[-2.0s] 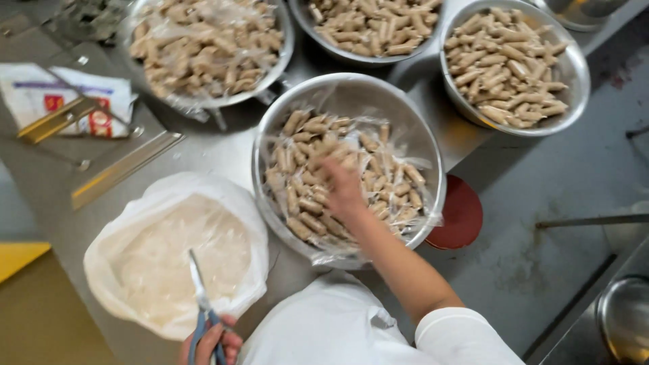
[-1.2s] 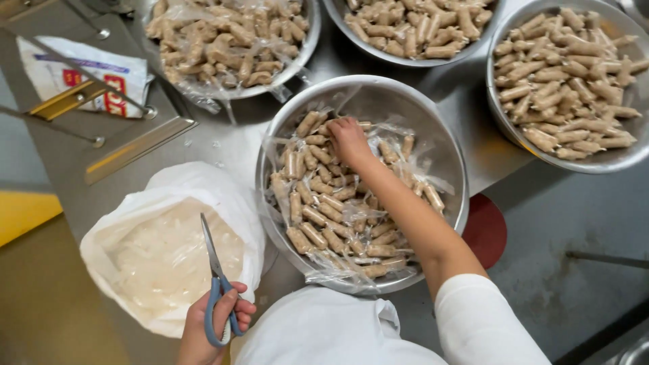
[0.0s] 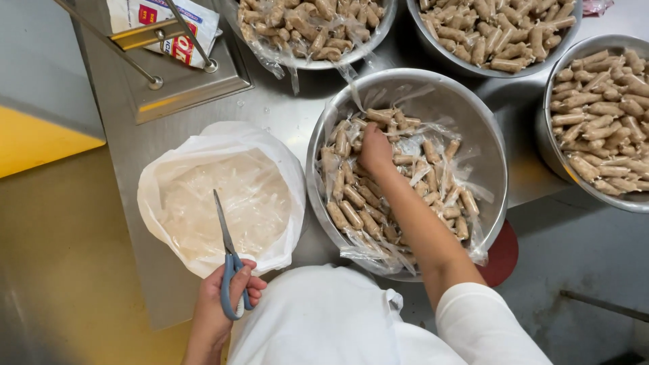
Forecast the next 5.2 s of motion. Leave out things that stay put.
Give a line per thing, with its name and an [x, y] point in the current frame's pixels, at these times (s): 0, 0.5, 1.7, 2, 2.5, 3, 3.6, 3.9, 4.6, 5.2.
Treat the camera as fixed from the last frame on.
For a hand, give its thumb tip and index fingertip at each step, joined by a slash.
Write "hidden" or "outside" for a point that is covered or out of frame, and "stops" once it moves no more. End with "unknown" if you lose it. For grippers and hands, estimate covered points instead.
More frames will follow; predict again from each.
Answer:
blue-handled scissors: [230, 251] [310, 211] [216, 223] [240, 258] [254, 265] [243, 273] [242, 281] [239, 277] [229, 295] [248, 282]
handful of small sausages: [367, 136] [351, 184] [366, 149] [377, 141] [290, 201] [274, 214] [278, 210] [275, 217] [259, 178] [260, 189]
left hand: [247, 269]/[254, 270] [320, 227]/[303, 200] [245, 238]/[236, 225] [262, 286]/[256, 265] [259, 299]/[251, 295] [248, 306]/[241, 308] [242, 320]/[239, 318] [243, 312]/[243, 314] [236, 329]/[252, 327] [260, 313]/[267, 314]
right hand: [368, 158]/[369, 134] [357, 199]/[341, 163] [372, 160]/[360, 143] [363, 156]/[371, 137] [284, 226]/[280, 192] [276, 231]/[264, 202] [287, 218]/[267, 194] [285, 220]/[262, 198] [254, 176]/[252, 160] [249, 189]/[262, 172]

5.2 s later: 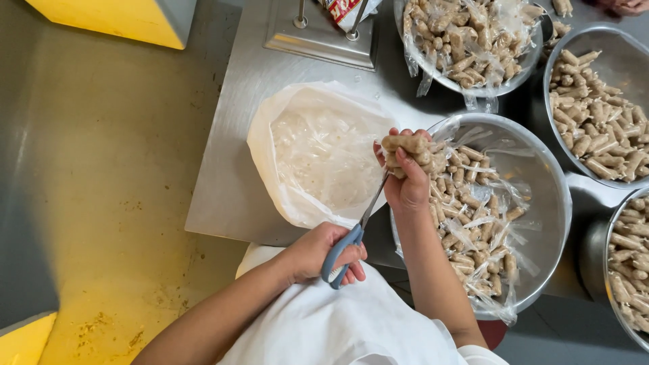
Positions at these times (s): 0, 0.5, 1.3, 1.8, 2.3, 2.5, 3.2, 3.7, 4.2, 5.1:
blue-handled scissors: [362, 224] [360, 218] [356, 219] [354, 218] [351, 216] [350, 210] [341, 206] [340, 205] [257, 198] [79, 185]
handful of small sausages: [407, 153] [409, 149] [393, 156] [392, 155] [399, 155] [394, 157] [383, 160] [513, 206] hidden hidden
left hand: [366, 254]/[364, 259] [364, 245]/[366, 255] [360, 250]/[358, 249] [356, 253]/[354, 248] [356, 242]/[356, 251] [356, 236]/[357, 245] [346, 231]/[347, 239] [343, 221]/[344, 230] unknown
right hand: [398, 148]/[417, 140] [405, 143]/[413, 135] [406, 147]/[395, 142] [407, 146]/[395, 144] [409, 147]/[395, 139] [403, 151]/[389, 144] [387, 151]/[387, 170] [532, 203]/[531, 201] outside [214, 138]/[206, 132]

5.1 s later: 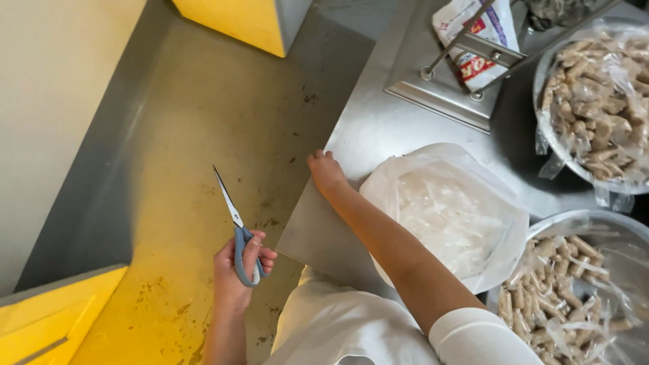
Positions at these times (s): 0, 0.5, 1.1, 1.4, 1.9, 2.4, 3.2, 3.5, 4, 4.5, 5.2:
blue-handled scissors: [238, 223] [391, 158] [469, 147] [417, 163] [433, 212] [459, 238] [504, 270] [513, 294] [518, 333] [448, 301] [437, 296]
handful of small sausages: hidden hidden hidden hidden hidden [560, 271] outside [594, 297] [619, 303] [532, 285] [509, 273]
left hand: [257, 236]/[262, 234] [394, 190]/[384, 159] [458, 171]/[463, 144] [430, 192]/[423, 158] [440, 241]/[433, 212] [466, 265]/[458, 234] [507, 300]/[502, 268] [515, 321]/[512, 289] outside/[497, 339] [436, 330]/[428, 318] [423, 325]/[416, 314]
right hand: [322, 172]/[316, 165] [447, 211]/[443, 199] [469, 210]/[471, 193] [554, 281]/[553, 268] [584, 326]/[584, 306] [555, 287]/[556, 274] [633, 338]/[639, 311] [596, 318]/[596, 291] [583, 318]/[610, 289] [515, 311]/[518, 281] [496, 299]/[495, 270]

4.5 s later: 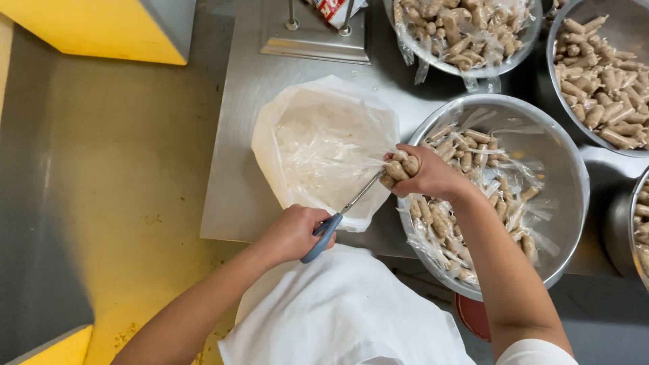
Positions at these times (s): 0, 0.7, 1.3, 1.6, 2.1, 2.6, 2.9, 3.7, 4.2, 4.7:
blue-handled scissors: [341, 213] [329, 212] [325, 210] [324, 207] [323, 210] [318, 207] [316, 201] [348, 206] [345, 203] [343, 204]
handful of small sausages: [400, 167] [381, 166] [375, 164] [370, 161] [367, 165] [361, 179] [386, 133] [390, 131] [384, 141] [387, 144]
left hand: [335, 242]/[329, 236] [321, 241]/[318, 236] [317, 243]/[316, 235] [315, 240]/[310, 237] [312, 242]/[311, 237] [312, 240]/[312, 238] [322, 229]/[327, 230] [353, 233]/[356, 240] [349, 231]/[354, 238] [348, 229]/[351, 238]
right hand: [394, 197]/[389, 170] [377, 193]/[371, 169] [372, 189]/[368, 166] [370, 184]/[366, 160] [373, 185]/[366, 161] [370, 193]/[365, 173] [374, 149]/[373, 127] [387, 123]/[385, 110] [379, 133]/[390, 118] [388, 135]/[385, 124]

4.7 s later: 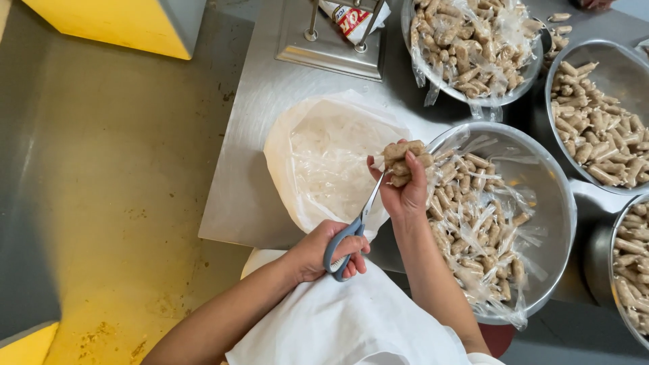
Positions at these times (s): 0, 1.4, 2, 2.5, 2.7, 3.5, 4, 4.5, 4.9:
blue-handled scissors: [362, 216] hidden [406, 200] [394, 199] [402, 203] [385, 203] [384, 196] [392, 195] [390, 214]
handful of small sausages: [405, 161] [591, 253] hidden hidden hidden hidden hidden hidden hidden
handful of small sausages: hidden hidden hidden [548, 241] [511, 235] [507, 208] [467, 174] [481, 164] [458, 171]
right hand: [408, 153]/[404, 143] [611, 254]/[607, 254] [498, 215]/[499, 209] [543, 244]/[548, 242] [509, 241]/[514, 238] [501, 210]/[514, 206] [460, 170]/[475, 174] [466, 164]/[473, 165] [441, 191]/[451, 162]

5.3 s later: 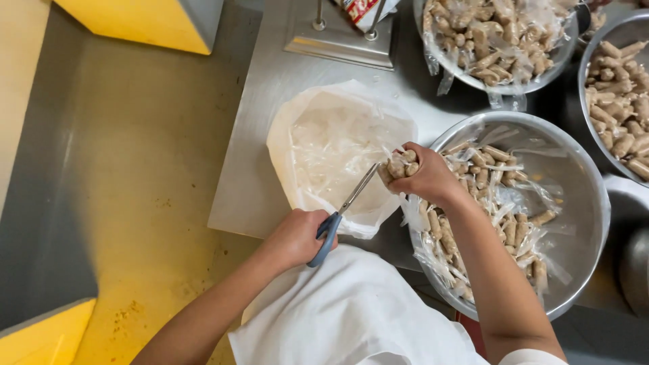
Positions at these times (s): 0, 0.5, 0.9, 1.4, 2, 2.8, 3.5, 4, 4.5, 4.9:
blue-handled scissors: [341, 211] [331, 213] [333, 216] [336, 221] [335, 210] [336, 211] [361, 217] [355, 216] stops
handful of small sausages: [399, 166] [379, 173] [386, 171] [382, 165] [374, 175] [384, 177] [417, 138] [414, 145] [406, 154] [407, 157]
left hand: [339, 243]/[328, 234] [324, 245]/[320, 244] [321, 245]/[318, 242] [326, 253]/[330, 248] [330, 239]/[329, 238] [332, 242]/[330, 245] [364, 246]/[366, 255] [359, 245]/[359, 253] [357, 244]/[358, 254] [357, 240]/[359, 248]
right hand: [390, 191]/[396, 164] [375, 198]/[377, 171] [379, 198]/[382, 171] [381, 183]/[383, 160] [383, 190]/[380, 170] [384, 200]/[377, 172] [421, 129]/[419, 125] [411, 140]/[414, 130] [404, 151]/[412, 138] [406, 152]/[407, 142]

